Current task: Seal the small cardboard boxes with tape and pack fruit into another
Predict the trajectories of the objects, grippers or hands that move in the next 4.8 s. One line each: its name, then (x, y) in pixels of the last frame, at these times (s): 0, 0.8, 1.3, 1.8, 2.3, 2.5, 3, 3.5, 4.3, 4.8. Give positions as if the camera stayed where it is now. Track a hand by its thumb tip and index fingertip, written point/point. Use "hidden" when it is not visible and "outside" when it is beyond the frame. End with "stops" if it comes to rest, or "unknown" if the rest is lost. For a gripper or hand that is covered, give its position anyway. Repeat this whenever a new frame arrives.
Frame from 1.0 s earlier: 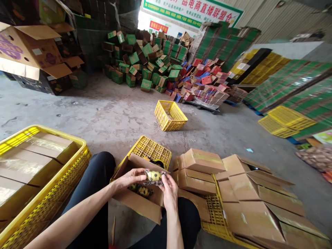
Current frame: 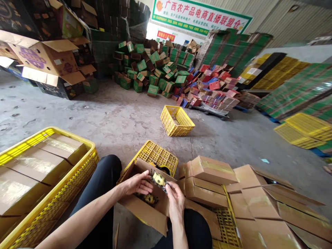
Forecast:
plastic-wrapped yellow spotted fruit: (158, 179) (153, 181) (152, 187) (156, 184) (156, 184) (157, 183) (157, 181) (158, 181) (154, 185) (153, 184)
left hand: (148, 170)/(152, 179) (151, 183)/(155, 179) (150, 177)/(155, 179) (150, 180)/(152, 175) (149, 177)/(152, 173) (148, 173)/(151, 170) (145, 169)/(151, 168) (148, 178)/(152, 170) (151, 178)/(154, 182) (150, 175)/(151, 183)
right hand: (167, 185)/(166, 183) (165, 184)/(165, 177) (161, 187)/(160, 178) (164, 185)/(164, 178) (166, 185)/(164, 180) (167, 186)/(165, 181) (164, 187)/(165, 179) (167, 186)/(166, 181) (164, 185)/(161, 185) (166, 183)/(163, 181)

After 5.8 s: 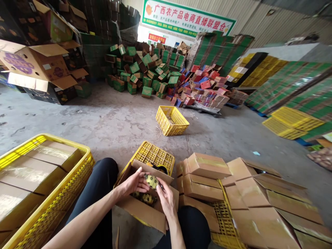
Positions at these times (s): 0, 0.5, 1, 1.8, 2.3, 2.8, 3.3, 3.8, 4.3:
plastic-wrapped yellow spotted fruit: (151, 181) (151, 185) (149, 186) (154, 184) (152, 187) (152, 187) (153, 187) (153, 190) (150, 189)
left hand: (142, 166)/(151, 175) (147, 177)/(152, 175) (148, 178)/(150, 182) (149, 182)/(154, 179) (149, 195)/(156, 182) (149, 187)/(152, 183) (148, 181)/(152, 177) (149, 183)/(151, 185) (148, 179)/(151, 179)
right hand: (158, 185)/(156, 178) (160, 183)/(156, 184) (159, 183)/(157, 178) (157, 187)/(162, 173) (158, 184)/(159, 184) (160, 183)/(159, 186) (161, 183)/(159, 183) (161, 182)/(160, 182) (159, 185)/(158, 185)

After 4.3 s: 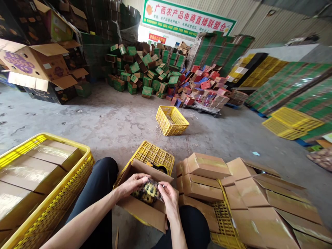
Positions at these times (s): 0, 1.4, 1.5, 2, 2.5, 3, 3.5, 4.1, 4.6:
plastic-wrapped yellow spotted fruit: (150, 189) (150, 190) (152, 188) (151, 185) (152, 185) (150, 185) (154, 182) (150, 186) (149, 188)
right hand: (159, 185)/(158, 184) (158, 185)/(158, 186) (160, 184)/(160, 186) (161, 183)/(161, 178) (158, 185)/(157, 182) (154, 188)/(163, 172) (158, 183)/(157, 180) (157, 183)/(153, 183) (150, 190)/(153, 178)

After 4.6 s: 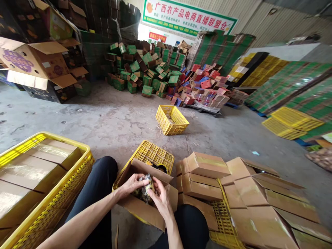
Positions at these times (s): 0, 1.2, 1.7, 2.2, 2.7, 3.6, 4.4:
left hand: (149, 181)/(149, 183) (149, 183)/(148, 185) (148, 180)/(152, 179) (147, 177)/(149, 175) (149, 189)/(152, 181) (146, 177)/(146, 176) (146, 177)/(145, 176)
right hand: (150, 189)/(153, 177) (157, 183)/(157, 181) (159, 182)/(159, 182) (156, 185)/(158, 181) (158, 184)/(156, 186) (161, 185)/(161, 183) (151, 198)/(150, 199)

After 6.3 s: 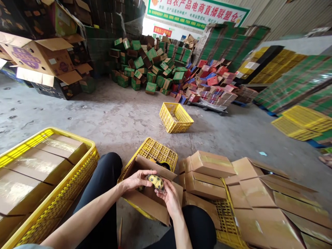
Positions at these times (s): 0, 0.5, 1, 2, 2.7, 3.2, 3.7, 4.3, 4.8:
plastic-wrapped yellow spotted fruit: (156, 182) (154, 178) (158, 183) (156, 187) (154, 186) (154, 187) (157, 183) (150, 185) (151, 188)
left hand: (152, 186)/(157, 172) (152, 177)/(153, 173) (154, 181)/(156, 182) (153, 178)/(155, 182) (152, 180)/(152, 179) (152, 184)/(155, 174) (152, 178)/(154, 179) (151, 176)/(151, 172) (151, 173)/(153, 180)
right hand: (164, 180)/(161, 179) (161, 183)/(161, 174) (165, 181)/(162, 177) (166, 181)/(161, 179) (163, 181)/(157, 180) (159, 183)/(157, 180) (160, 182)/(160, 178) (157, 185)/(157, 183) (158, 184)/(157, 185)

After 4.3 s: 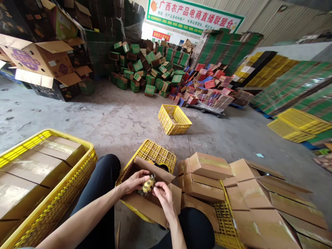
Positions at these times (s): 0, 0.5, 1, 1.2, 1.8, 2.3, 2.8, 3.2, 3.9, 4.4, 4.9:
plastic-wrapped yellow spotted fruit: (148, 186) (148, 189) (155, 186) (153, 184) (155, 185) (154, 185) (152, 183) (155, 186) (152, 186) (152, 188) (156, 187)
left hand: (149, 177)/(149, 174) (149, 175)/(151, 181) (151, 182)/(154, 183) (151, 178)/(152, 183) (151, 179)/(154, 175) (150, 178)/(152, 170) (149, 174)/(153, 176) (150, 180)/(155, 176) (151, 178)/(149, 185) (151, 178)/(153, 179) (151, 188)/(156, 178)
right hand: (155, 186)/(155, 185) (156, 185)/(155, 187) (163, 182)/(162, 186) (161, 182)/(160, 183) (161, 182)/(160, 183) (162, 181)/(164, 174) (156, 185)/(156, 179) (161, 180)/(158, 184) (160, 182)/(158, 186) (159, 183)/(158, 183) (162, 182)/(161, 184)

